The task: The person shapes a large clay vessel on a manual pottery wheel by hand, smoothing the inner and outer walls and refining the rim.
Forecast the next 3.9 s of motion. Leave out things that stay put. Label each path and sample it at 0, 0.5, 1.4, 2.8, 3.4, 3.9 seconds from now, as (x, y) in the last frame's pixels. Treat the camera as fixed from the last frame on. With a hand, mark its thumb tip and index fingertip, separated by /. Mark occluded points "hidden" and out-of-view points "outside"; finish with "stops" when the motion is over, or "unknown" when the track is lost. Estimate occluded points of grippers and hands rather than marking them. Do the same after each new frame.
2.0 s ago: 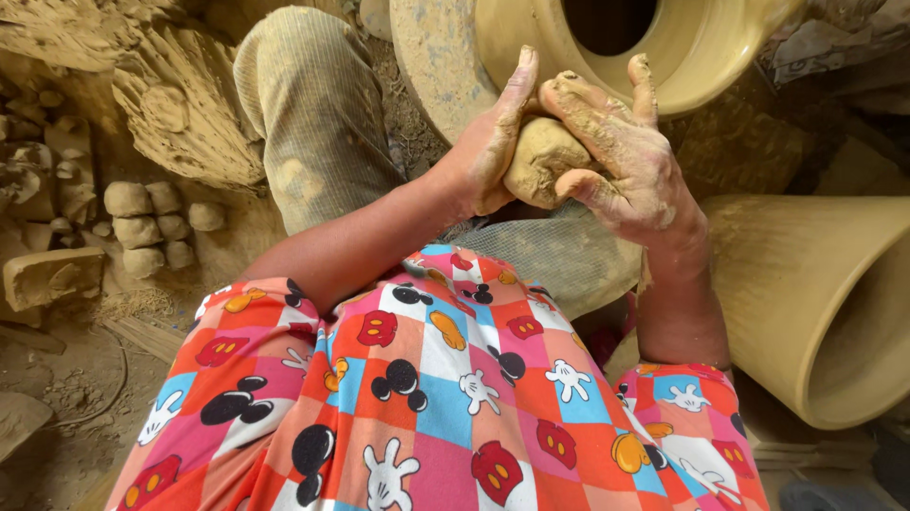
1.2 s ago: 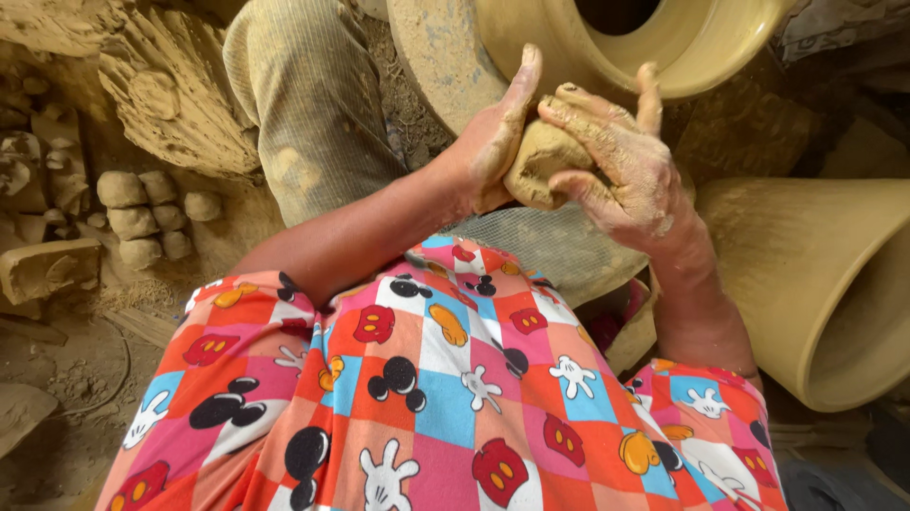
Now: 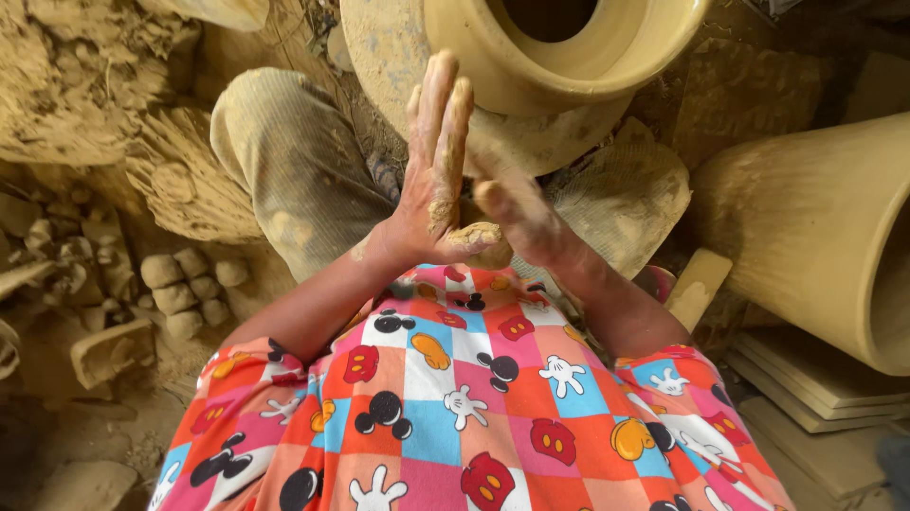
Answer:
lump of clay: (486, 244) (495, 212) hidden (532, 71) (536, 73) (549, 72)
large clay vessel: (557, 35) outside (513, 28) (506, 32) stops
round pottery wheel: (486, 64) (487, 30) (483, 52) (473, 77) (481, 76) (482, 80)
left hand: (495, 234)/(462, 87) (351, 22)/(327, 22) (358, 20)/(347, 18) (360, 36)/(340, 35) (347, 39)/(350, 49) (343, 32)/(348, 49)
right hand: (489, 190)/(461, 136) (510, 176)/(484, 188) unknown

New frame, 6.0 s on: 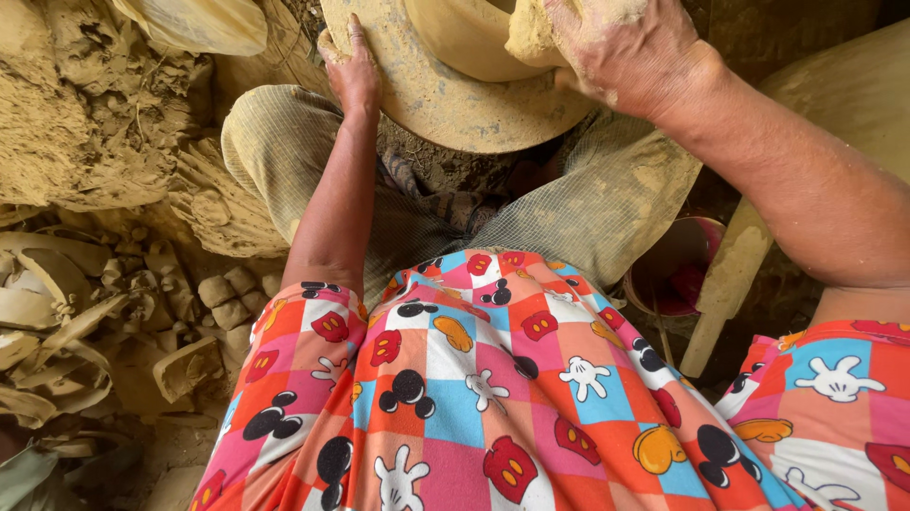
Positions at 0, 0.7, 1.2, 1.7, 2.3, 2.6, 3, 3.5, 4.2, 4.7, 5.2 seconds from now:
lump of clay: (535, 31) (530, 27) (530, 41) (493, 51) (557, 42) (557, 43) (544, 47) (519, 31) (510, 10) outside (496, 17)
round pottery wheel: (466, 50) (466, 43) (474, 25) (477, 32) (474, 28) (469, 28) (477, 15) (474, 12) (473, 3) outside outside
left hand: (356, 25)/(320, 31) (356, 24)/(321, 30) (357, 26)/(325, 33) (357, 22)/(328, 19) (352, 14)/(326, 11) (350, 19)/(327, 19) (347, 19)/(324, 20) (356, 15)/(328, 16) (353, 12)/(320, 21) (365, 33)/(329, 54) (361, 28)/(325, 48)
right hand: (563, 57)/(554, 0) (527, 76)/outside (520, 35)/outside (490, 11)/outside (589, 23)/outside (582, 10)/outside outside (467, 74)/outside (461, 46)/outside outside (454, 54)/outside

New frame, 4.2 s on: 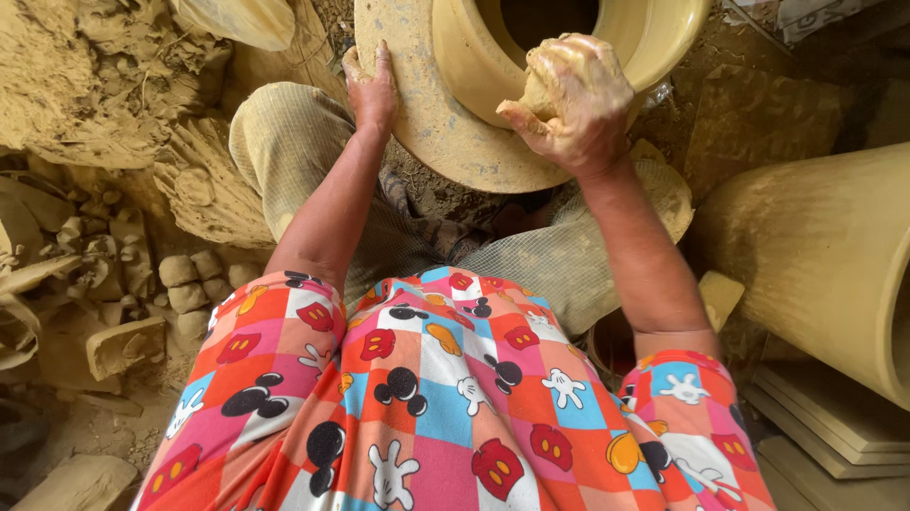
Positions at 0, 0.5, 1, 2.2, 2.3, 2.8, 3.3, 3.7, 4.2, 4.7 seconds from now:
lump of clay: (545, 88) (541, 66) (534, 91) (560, 104) (560, 104) (560, 104) (560, 104) (542, 113) (535, 124) (520, 124)
round pottery wheel: (491, 71) (486, 48) (490, 65) (486, 57) (485, 68) (483, 79) (484, 82) (487, 82) (493, 89) (499, 94)
left hand: (383, 57)/(349, 58) (389, 77)/(351, 88) (387, 72)/(348, 82) (376, 66)/(348, 65) (376, 71)/(353, 69) (378, 74)/(355, 70) (377, 69)/(352, 68) (376, 64)/(353, 63) (379, 61)/(347, 57) (377, 32)/(363, 23)
right hand: (492, 107)/(536, 54) (497, 49)/(527, 37) (484, 113)/(516, 58) (630, 114)/(675, 51) (553, 149)/(629, 79) (509, 176)/(596, 88) (532, 182)/(595, 88) (536, 196)/(587, 94) (591, 177)/(550, 123) (582, 212)/(525, 148)

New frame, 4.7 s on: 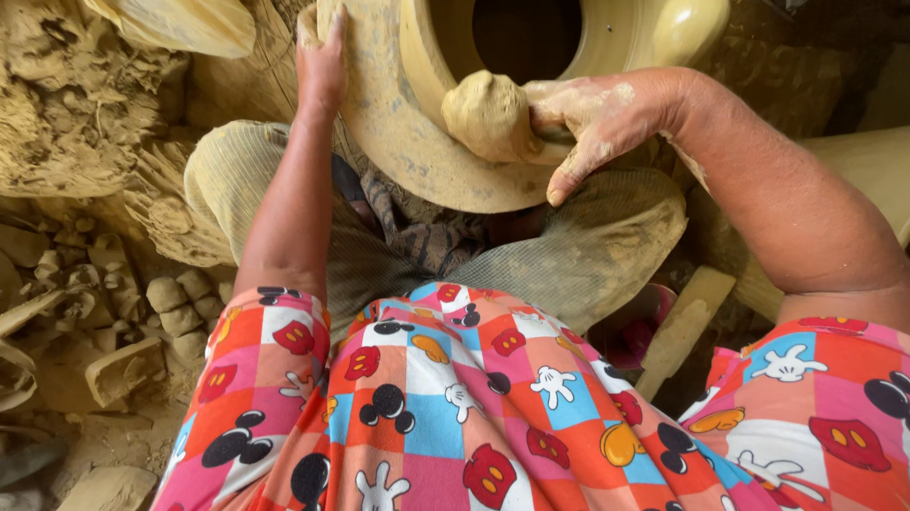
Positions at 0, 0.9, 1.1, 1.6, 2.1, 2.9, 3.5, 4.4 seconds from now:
lump of clay: (489, 116) (518, 86) (518, 86) (518, 86) (518, 86) (610, 66) (628, 35) (643, 7)
large clay vessel: (540, 43) (540, 43) (540, 43) (512, 47) (515, 45) (514, 40) outside outside
round pottery wheel: (472, 80) (461, 70) (458, 70) (455, 68) (463, 65) stops
left hand: (339, 19)/(324, 10) (346, 57)/(315, 55) (351, 66)/(327, 63) (355, 87)/(324, 89) (353, 98)/(327, 104) (323, 53)/(326, 59) (341, 52)/(345, 67) (346, 49)/(340, 64)
right hand: (561, 203)/(499, 138) (545, 173)/(602, 69) (512, 170)/(589, 71) (497, 145)/(600, 77) (533, 139)/(660, 64) (546, 141)/(604, 52) (579, 140)/(613, 57) (661, 111)/(657, 25)

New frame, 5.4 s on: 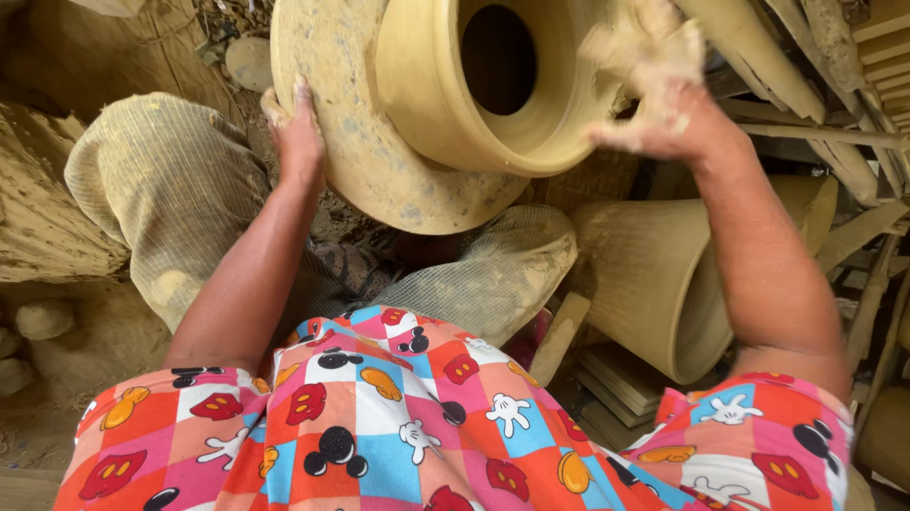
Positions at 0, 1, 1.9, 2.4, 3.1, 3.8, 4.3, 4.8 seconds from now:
lump of clay: (626, 50) outside outside outside outside outside (625, 14) (625, 102)
large clay vessel: (509, 68) (505, 68) (503, 64) (499, 38) (503, 56) (514, 43) (504, 50) (502, 58)
round pottery wheel: (418, 97) (426, 98) (428, 105) (425, 82) (440, 96) (441, 83) (429, 89) (418, 86)
left hand: (302, 88)/(281, 88) (321, 92)/(281, 96) (315, 87)/(274, 96) (317, 89)/(285, 92) (302, 100)/(281, 97) (327, 118)/(286, 114) (326, 112)/(251, 103) (311, 35)/(262, 11)
right hand: (590, 156)/(585, 72) (591, 5)/outside outside outside outside outside (596, 51)/outside (617, 154)/(629, 36)

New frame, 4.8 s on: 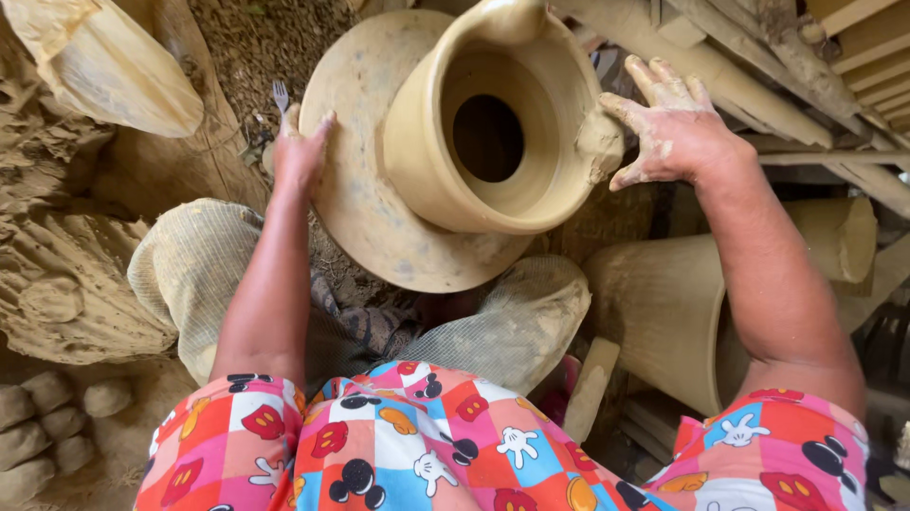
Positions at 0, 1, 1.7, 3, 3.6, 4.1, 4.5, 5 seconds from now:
lump of clay: (599, 143) (596, 174) (589, 144) (579, 176) (559, 188) (554, 193) (580, 195) (572, 184)
large clay vessel: (498, 121) (511, 139) (499, 133) (500, 152) (483, 133) (477, 145) (469, 147) (466, 141)
left hand: (334, 122)/(295, 109) (337, 117)/(310, 106) (340, 136)/(301, 127) (328, 120)/(304, 118) (326, 121)/(273, 113) (334, 120)/(279, 104) (311, 122)/(286, 111) (308, 123)/(284, 113)
right hand: (609, 190)/(603, 90) (581, 221)/(611, 159) (595, 195)/(599, 143) (584, 219)/(561, 186) (554, 231)/(535, 193) (529, 256)/(535, 186) (542, 262)/(557, 179) (521, 244)/(547, 192)

